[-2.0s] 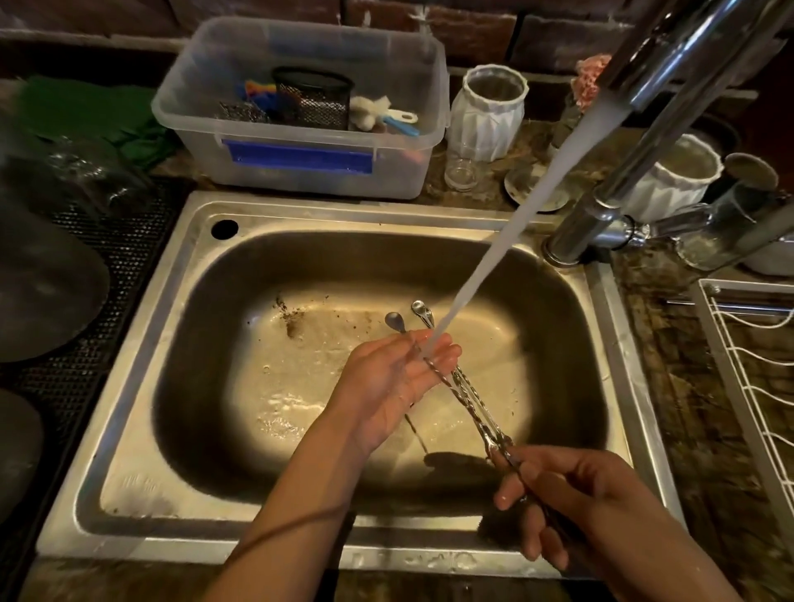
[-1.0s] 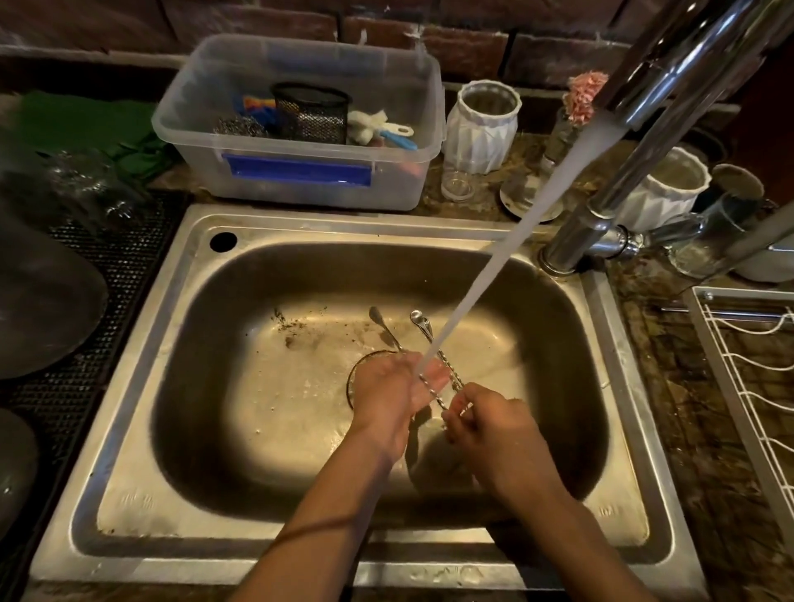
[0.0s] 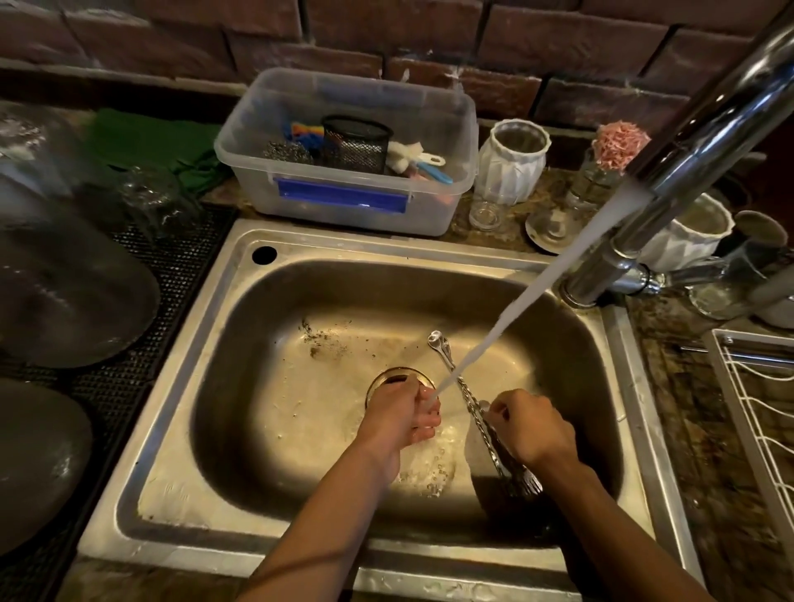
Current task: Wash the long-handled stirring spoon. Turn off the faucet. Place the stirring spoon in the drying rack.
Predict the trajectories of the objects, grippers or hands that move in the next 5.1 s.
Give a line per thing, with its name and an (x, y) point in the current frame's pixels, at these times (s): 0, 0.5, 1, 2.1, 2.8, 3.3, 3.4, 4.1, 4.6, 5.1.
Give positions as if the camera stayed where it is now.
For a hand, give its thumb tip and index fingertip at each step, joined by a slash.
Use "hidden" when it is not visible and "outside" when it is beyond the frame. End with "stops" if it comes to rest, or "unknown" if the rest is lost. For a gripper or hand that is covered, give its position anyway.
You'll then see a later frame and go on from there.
chrome faucet handle: (692, 274) (692, 274) (692, 274) (674, 283) (670, 277) stops
left hand: (413, 381)/(434, 398) (395, 383)/(411, 391) (407, 490)/(393, 422) (400, 503)/(383, 456) (404, 418)/(413, 439) (451, 386)/(457, 389) (458, 370)/(460, 379) (455, 371)/(448, 357) (445, 364)/(450, 352) (439, 338)/(440, 331)
right hand: (486, 408)/(488, 416) (531, 415)/(522, 426) (623, 425)/(612, 435) (631, 319)/(692, 268) (574, 419)/(566, 403) (502, 403)/(495, 402) (500, 401)/(497, 400) (487, 401)/(484, 407) (488, 422)/(484, 418) (499, 409)/(489, 410)

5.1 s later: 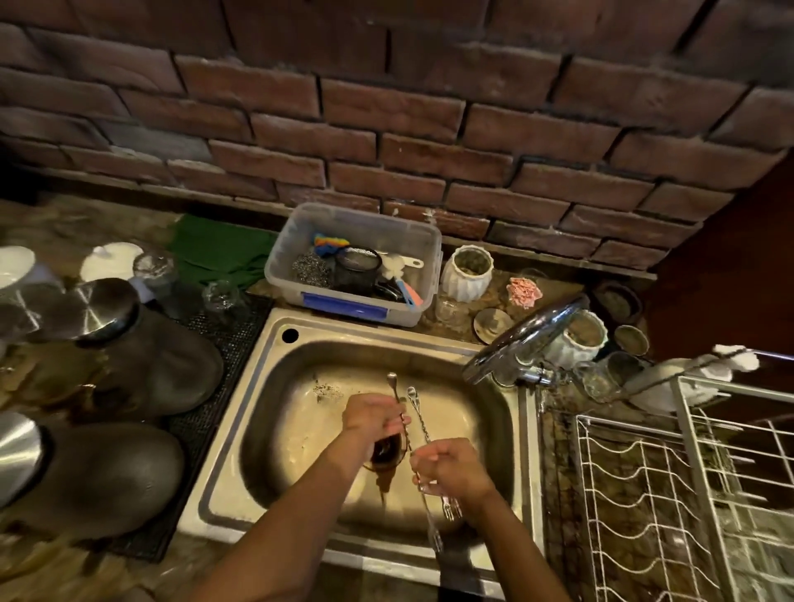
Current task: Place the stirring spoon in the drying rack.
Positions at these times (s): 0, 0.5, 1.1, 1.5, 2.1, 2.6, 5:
long twisted metal stirring spoon: (416, 463) (406, 462) (445, 439) (559, 464) (760, 545) (725, 556) (738, 511)
left hand: (398, 411)/(400, 405) (395, 407)/(396, 402) (437, 373)/(439, 362) (578, 392)/(582, 390) outside outside/(755, 449) (419, 429)/(421, 430)
right hand: (427, 462)/(417, 463) (401, 476)/(400, 471) (436, 484)/(439, 481) (594, 538)/(593, 537) outside outside (463, 446)/(458, 448)

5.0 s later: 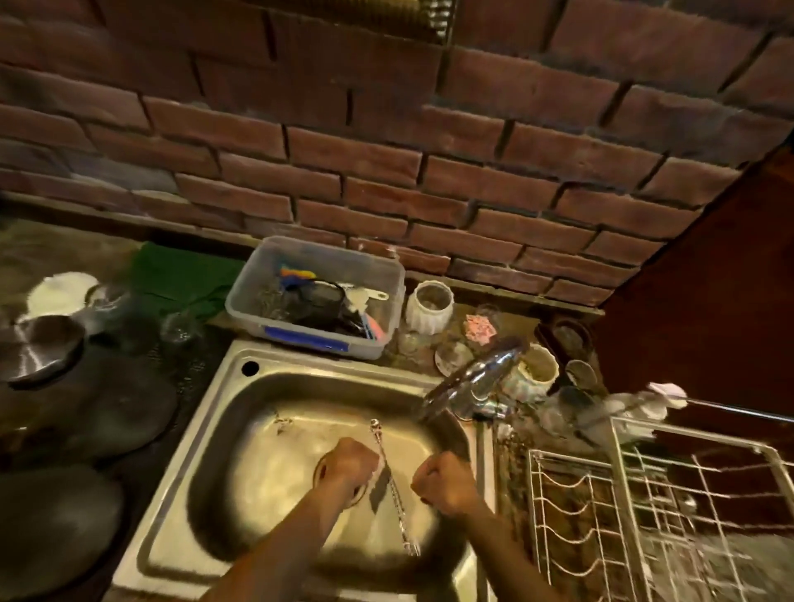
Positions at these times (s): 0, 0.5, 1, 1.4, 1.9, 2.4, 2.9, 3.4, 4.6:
long twisted metal stirring spoon: (393, 487) (393, 487) (393, 491) (386, 479) (359, 493) (374, 525) outside outside outside
left hand: (377, 469)/(378, 471) (386, 451)/(383, 460) (382, 447)/(377, 448) (373, 441)/(374, 437) (360, 432)/(350, 424) (373, 402)/(365, 403) (641, 502)/(627, 502) outside/(753, 515) (775, 593)/(752, 568)
right hand: (419, 487)/(414, 490) (396, 472)/(394, 478) (401, 492)/(397, 492) (391, 486)/(391, 486) (366, 496)/(357, 503) (368, 514)/(363, 537) outside outside outside

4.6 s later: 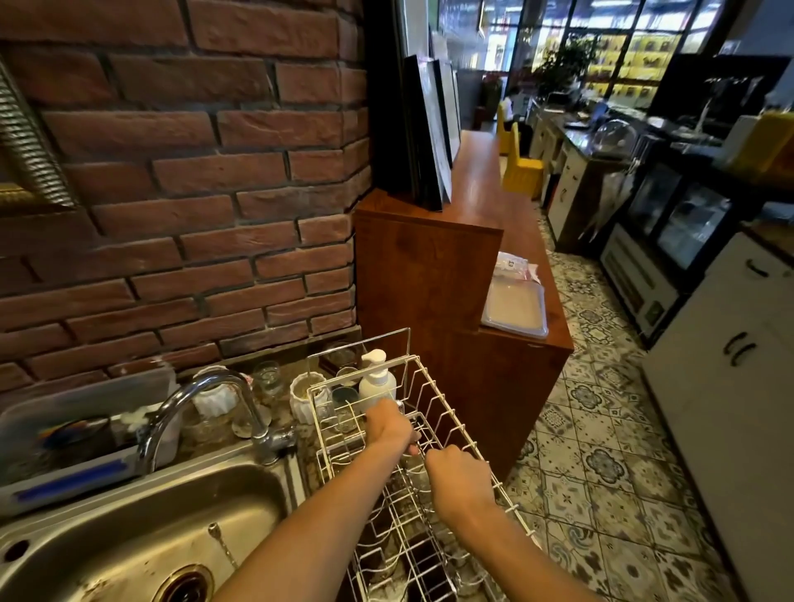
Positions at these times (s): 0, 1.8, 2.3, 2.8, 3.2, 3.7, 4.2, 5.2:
long twisted metal stirring spoon: (428, 478) hidden hidden hidden hidden (337, 495) hidden hidden
long twisted metal stirring spoon: (240, 577) (240, 577) (238, 571) (224, 580) (170, 564) (99, 562) (216, 537) (398, 500)
left hand: (422, 434)/(409, 428) (202, 542)/(201, 541) (231, 548)/(227, 555) (207, 545)/(208, 545) (155, 536)/(149, 537) (75, 524)/(81, 520) (198, 467)/(192, 469) (372, 445)/(366, 435)

